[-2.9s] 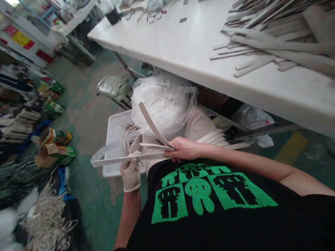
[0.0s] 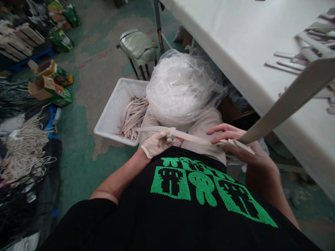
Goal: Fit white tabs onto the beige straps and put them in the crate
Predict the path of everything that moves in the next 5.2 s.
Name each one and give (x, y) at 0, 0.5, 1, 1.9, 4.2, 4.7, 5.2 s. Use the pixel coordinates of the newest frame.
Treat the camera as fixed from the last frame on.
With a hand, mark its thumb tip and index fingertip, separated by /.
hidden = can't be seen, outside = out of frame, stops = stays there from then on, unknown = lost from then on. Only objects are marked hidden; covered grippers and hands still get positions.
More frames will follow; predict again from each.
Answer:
bunch of beige straps: (241, 144) (223, 141) (244, 133) (243, 104) (205, 121) (207, 120) (216, 117)
single beige strap: (194, 139) (181, 138) (188, 146) (193, 134) hidden hidden hidden
translucent white sleeve tab: (150, 129) (154, 131) (168, 139) (193, 122) hidden hidden hidden
left hand: (170, 131)/(173, 129) (190, 140)/(192, 140) unknown
right hand: (221, 145)/(214, 144) (202, 144)/(199, 147) (224, 138)/(219, 141) (221, 109)/(211, 109) (201, 122)/(199, 123) (204, 120)/(201, 123) (206, 117)/(202, 122)

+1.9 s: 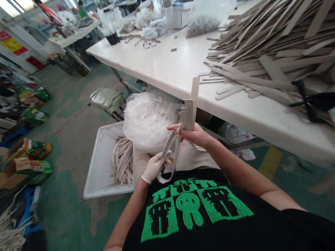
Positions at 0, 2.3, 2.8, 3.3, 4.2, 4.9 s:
bunch of beige straps: (189, 121) (182, 137) (182, 135) (186, 130) (164, 143) (166, 144)
translucent white sleeve tab: hidden hidden hidden hidden (155, 143) (162, 152)
left hand: (167, 157)/(170, 153) (129, 140)/(128, 134) (154, 119)/(154, 119) (152, 141)/(153, 142) (156, 156)/(169, 167) (167, 159)/(166, 161)
right hand: (177, 131)/(172, 133) (179, 139)/(178, 140) (180, 137)/(180, 139) (179, 134)/(179, 138) (160, 152)/(160, 155) (161, 154)/(162, 156)

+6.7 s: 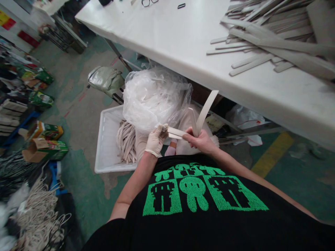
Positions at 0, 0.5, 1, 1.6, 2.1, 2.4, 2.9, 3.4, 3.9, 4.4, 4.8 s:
bunch of beige straps: (197, 130) (193, 132) (196, 135) (183, 134) (182, 136) (169, 131) (159, 139) (155, 150) (149, 153) (154, 145) (156, 146)
single beige strap: (177, 134) (174, 134) (176, 133) (179, 142) (170, 138) (163, 152) (162, 163) (149, 156) (145, 158) (149, 153) (150, 153)
translucent white sleeve tab: (162, 127) (165, 127) (166, 128) (159, 129) (152, 130) (124, 137) (107, 179) (115, 180) (119, 167) (120, 162) (125, 156)
left hand: (162, 123)/(163, 127) (165, 125)/(168, 128) (164, 126)/(169, 127) (179, 133)/(179, 133) (172, 138)/(177, 140) (135, 152)/(141, 148) (115, 179)/(113, 173) (123, 166)/(125, 159) (132, 158)/(134, 157) (131, 155)/(132, 152) (134, 152)/(136, 148)
right hand: (181, 136)/(186, 138) (182, 134)/(187, 136) (185, 135)/(187, 136) (183, 136)/(184, 135) (177, 142)/(181, 141) (162, 139)/(165, 144) (153, 146)/(158, 150) (149, 159)/(159, 161) (146, 162)/(157, 162) (149, 153)/(155, 154) (150, 155)/(157, 156)

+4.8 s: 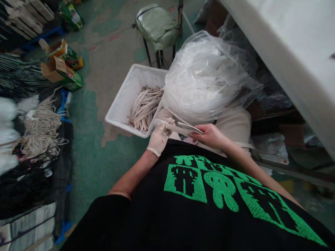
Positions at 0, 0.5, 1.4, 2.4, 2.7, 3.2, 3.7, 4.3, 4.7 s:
bunch of beige straps: (195, 130) (199, 129) (192, 131) (204, 136) (193, 126) (197, 136) (265, 133) (260, 102) (295, 102)
single beige strap: (184, 132) (192, 134) (178, 127) (195, 141) (193, 139) (186, 129) (207, 148) (193, 153) (211, 143)
translucent white sleeve tab: (157, 122) (166, 123) (141, 105) (162, 123) (165, 122) (168, 124) (184, 135) (205, 116) (218, 128)
left hand: (167, 123)/(171, 120) (171, 123)/(176, 119) (159, 111)/(159, 108) (175, 127)/(182, 121) (183, 129)/(189, 124) (186, 131)/(193, 130) unknown
right hand: (184, 134)/(188, 139) (194, 134)/(198, 138) (187, 135)/(189, 140) (195, 140)/(198, 144) (188, 130)/(188, 134) (195, 138)/(191, 137) (233, 143)/(226, 143) (241, 110)/(228, 109) (266, 105)/(246, 104)

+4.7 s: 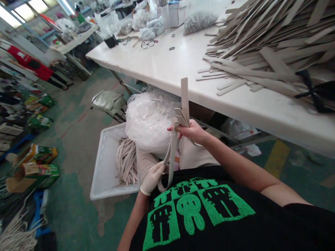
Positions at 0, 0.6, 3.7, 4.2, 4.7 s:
bunch of beige straps: (185, 119) (184, 121) hidden hidden (198, 127)
single beige strap: (171, 167) (169, 145) hidden hidden hidden
heap of sleeved beige straps: (127, 161) (127, 161) (133, 152) (132, 155) (130, 156)
left hand: (164, 164)/(169, 160) (168, 167)/(167, 172) (132, 147)/(125, 149) (129, 156)/(125, 162) unknown

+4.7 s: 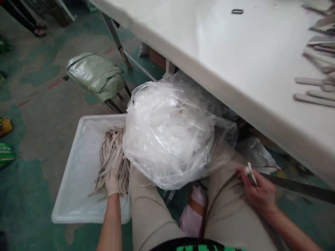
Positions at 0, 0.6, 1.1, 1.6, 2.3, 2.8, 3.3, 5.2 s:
bunch of beige straps: (251, 174) (233, 166) (236, 167) (210, 187) (197, 182) (204, 165) (213, 166) hidden
translucent white sleeve tab: hidden hidden hidden (212, 225) (209, 244) (212, 235) (211, 217) outside
heap of sleeved beige straps: (119, 163) (115, 177) stops
right hand: (241, 171)/(239, 174) (234, 172)/(229, 169) (236, 173)/(229, 171) (200, 199)/(199, 207) (191, 198)/(191, 196) (197, 176)/(193, 174) (207, 172)/(196, 174) unknown

